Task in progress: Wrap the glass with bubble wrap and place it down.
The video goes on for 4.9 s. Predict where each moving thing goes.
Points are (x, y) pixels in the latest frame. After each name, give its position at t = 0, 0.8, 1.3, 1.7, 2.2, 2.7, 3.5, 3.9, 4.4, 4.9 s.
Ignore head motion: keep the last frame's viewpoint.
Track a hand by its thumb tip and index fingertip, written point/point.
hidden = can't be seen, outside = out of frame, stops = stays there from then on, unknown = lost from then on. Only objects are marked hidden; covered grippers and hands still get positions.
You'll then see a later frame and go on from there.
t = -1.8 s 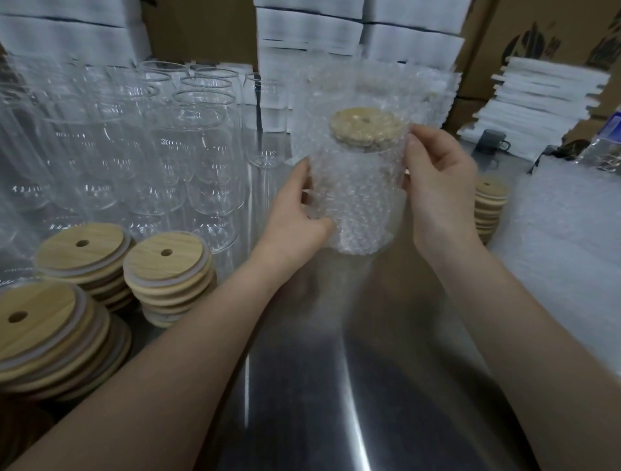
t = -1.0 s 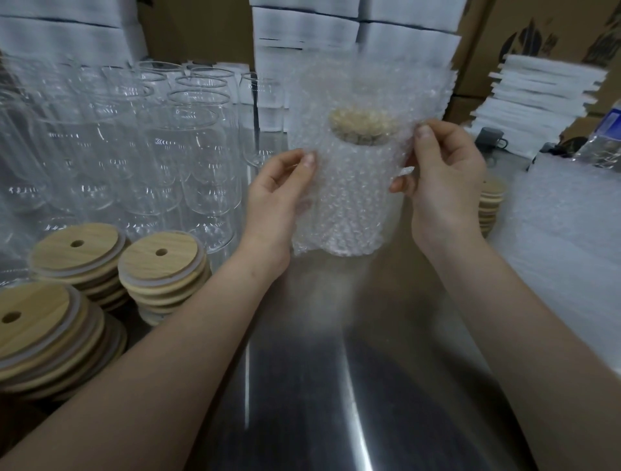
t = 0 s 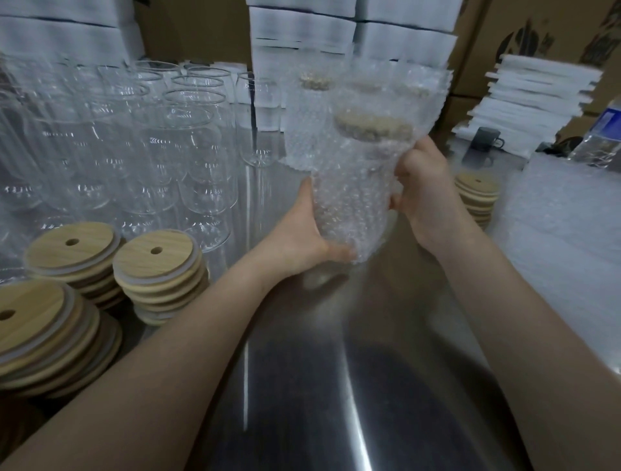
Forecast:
bubble-wrapped glass with wooden lid: (361, 180) (348, 175) (349, 176) (347, 178) (346, 179) (357, 170) (369, 146) (389, 146) (405, 143) (426, 130)
left hand: (358, 258)/(332, 178) (360, 235)/(322, 164) (335, 112)/(323, 94) (308, 121)/(315, 100) (305, 139)/(321, 119) (345, 189)/(324, 126) (346, 217)/(353, 186) (336, 214)/(346, 207) (339, 214)/(348, 212) (338, 214)/(350, 212)
right hand: (386, 170)/(374, 133) (400, 141)/(388, 131) (399, 126)/(393, 116) (409, 130)/(411, 112) (397, 147)/(394, 131) (358, 128)/(358, 141) (358, 92)/(403, 98) (396, 92)/(446, 101) (406, 93)/(454, 100) (377, 50)/(412, 14)

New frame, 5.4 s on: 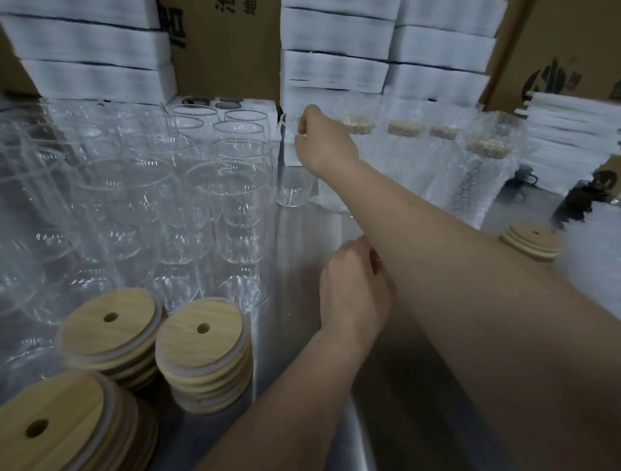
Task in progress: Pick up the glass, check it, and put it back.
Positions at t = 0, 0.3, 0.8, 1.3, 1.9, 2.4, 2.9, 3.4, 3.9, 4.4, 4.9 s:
clear drinking glass: (295, 162) (304, 177) (354, 205) (350, 206) (356, 220) (350, 224) (351, 229) (355, 225) (350, 229) (356, 223) (344, 233)
left hand: (372, 259)/(375, 275) (354, 253)/(319, 211) (386, 229)/(315, 198) (354, 206)/(344, 211) (351, 206)/(359, 202) (372, 214)/(341, 209) (329, 201)/(358, 206) (329, 201)/(377, 213) (311, 200)/(359, 210) (338, 198)/(363, 218) (293, 201)/(354, 214)
right hand: (307, 136)/(304, 127) (329, 140)/(326, 144) (381, 160)/(376, 154) (396, 205)/(360, 205) (349, 236)/(379, 200) (386, 218)/(378, 198) (370, 221)/(355, 231) (342, 236)/(372, 202) (379, 215)/(332, 231) (340, 240)/(381, 207) (354, 221)/(339, 232)

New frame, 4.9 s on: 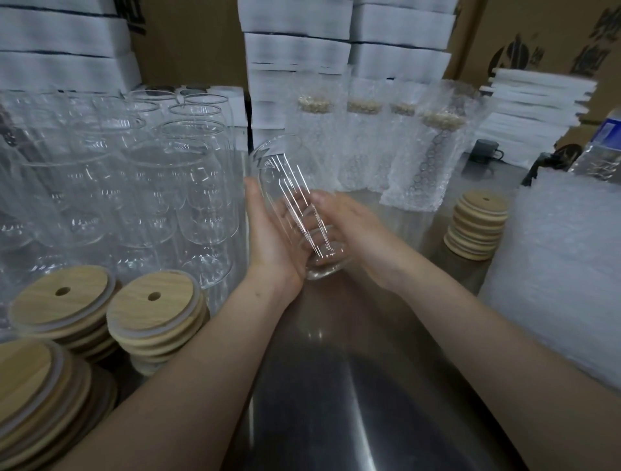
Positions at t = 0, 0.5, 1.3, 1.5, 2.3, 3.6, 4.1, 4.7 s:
clear drinking glass: (299, 206) (291, 195) (294, 188) (293, 183) (321, 188) (314, 203) (320, 186) (321, 179)
left hand: (248, 177)/(312, 190) (251, 191)/(301, 188) (265, 197)/(309, 191) (267, 195)/(310, 189) (354, 207)/(300, 171) (316, 237)/(315, 164) (325, 213)/(287, 160) (347, 215)/(290, 158)
right hand: (305, 193)/(293, 205) (281, 216)/(313, 180) (285, 211)/(324, 175) (289, 212)/(334, 164) (353, 169)/(341, 155) (363, 153)/(350, 178) (321, 198)/(338, 161) (366, 158)/(345, 147)

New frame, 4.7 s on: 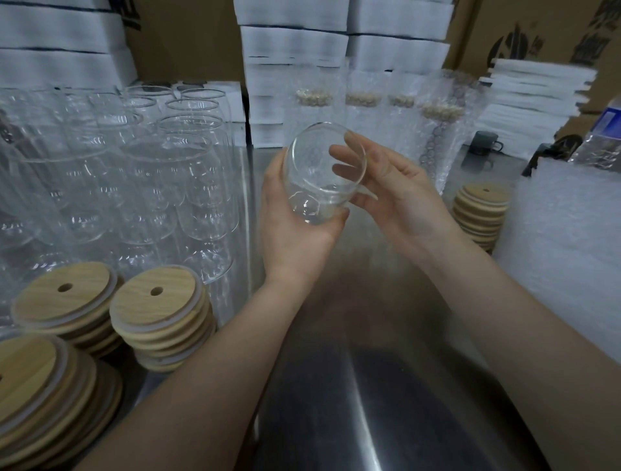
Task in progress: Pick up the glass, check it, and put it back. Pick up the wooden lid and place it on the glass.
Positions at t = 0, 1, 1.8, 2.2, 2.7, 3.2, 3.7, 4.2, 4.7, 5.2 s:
clear drinking glass: (321, 172) (308, 185) (304, 194) (308, 192) (320, 194) (310, 188) (304, 177) stops
round wooden lid: (485, 193) (485, 193) (485, 193) (485, 193) (485, 193) (485, 193) (483, 191) (481, 189) (425, 174) (359, 191)
left hand: (347, 208)/(289, 151) (278, 164)/(335, 185) (259, 168)/(328, 193) (265, 172)/(323, 193) (284, 176)/(351, 186) (293, 166)/(302, 176) (331, 192)/(270, 164) (325, 195)/(265, 166) stops
right hand: (366, 150)/(345, 139) (291, 222)/(309, 160) (322, 217)/(315, 152) (303, 236)/(312, 159) (320, 185)/(336, 165) (395, 161)/(391, 144) (444, 204)/(463, 182) (465, 184)/(464, 187) (459, 147)/(440, 146) (343, 202)/(361, 171)

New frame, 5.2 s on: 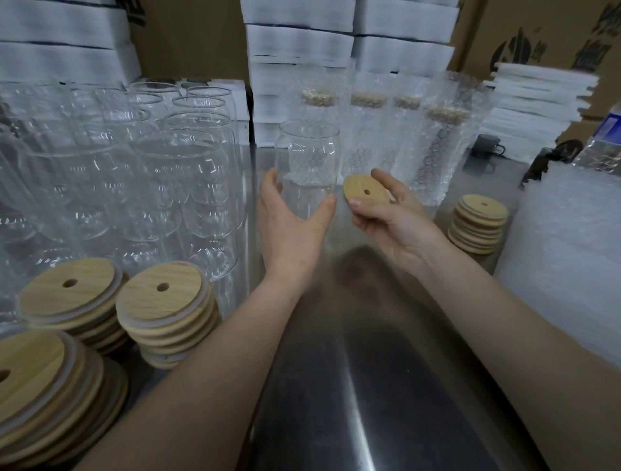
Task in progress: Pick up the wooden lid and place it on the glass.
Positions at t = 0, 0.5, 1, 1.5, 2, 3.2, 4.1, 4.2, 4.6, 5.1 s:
clear drinking glass: (307, 176) (308, 176) (309, 175) (309, 176) (309, 176) (309, 176) (330, 177) (334, 179) (345, 184) (345, 183)
round wooden lid: (366, 191) (373, 203) (370, 200) (375, 198) (365, 186) (369, 196) (408, 154) (410, 150) (390, 147) (386, 146)
left hand: (331, 195)/(272, 167) (331, 195)/(272, 168) (334, 195)/(275, 168) (334, 195)/(275, 168) (334, 194)/(275, 168) (335, 195)/(275, 167) (335, 220)/(293, 155) (329, 221)/(299, 153) (327, 225)/(319, 153) (332, 227)/(318, 155)
right hand: (348, 203)/(367, 172) (350, 190)/(378, 190) (371, 199)/(364, 180) (368, 186)/(370, 178) (354, 198)/(361, 175) (353, 204)/(344, 189) (422, 137)/(411, 117) (420, 133)/(413, 109) (389, 151)/(389, 119) (385, 155)/(379, 123)

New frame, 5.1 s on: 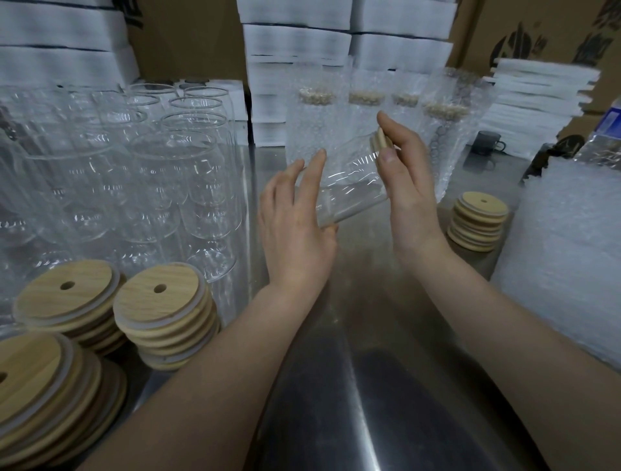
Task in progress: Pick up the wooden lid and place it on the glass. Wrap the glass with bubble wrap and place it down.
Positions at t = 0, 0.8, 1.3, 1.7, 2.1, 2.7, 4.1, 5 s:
clear drinking glass: (342, 182) (340, 177) (310, 174) (283, 180) stops
round wooden lid: (382, 144) (375, 140) (318, 119) (283, 123) stops
bubble wrap bag: (566, 249) (566, 249) (566, 249) (548, 253) (545, 236) (377, 186) (357, 217) (349, 206)
left hand: (330, 226)/(315, 154) (339, 221)/(310, 148) (338, 200)/(270, 156) (314, 198)/(245, 166) (313, 202)/(241, 157) (377, 211)/(340, 149) (360, 226)/(348, 198) (328, 219)/(335, 234)
right hand: (381, 153)/(376, 121) (380, 149)/(378, 109) (502, 152)/(514, 128) (544, 195)/(539, 192) (599, 208)/(578, 190) (401, 160)/(396, 127) (373, 232)/(344, 183) (398, 152)/(384, 128)

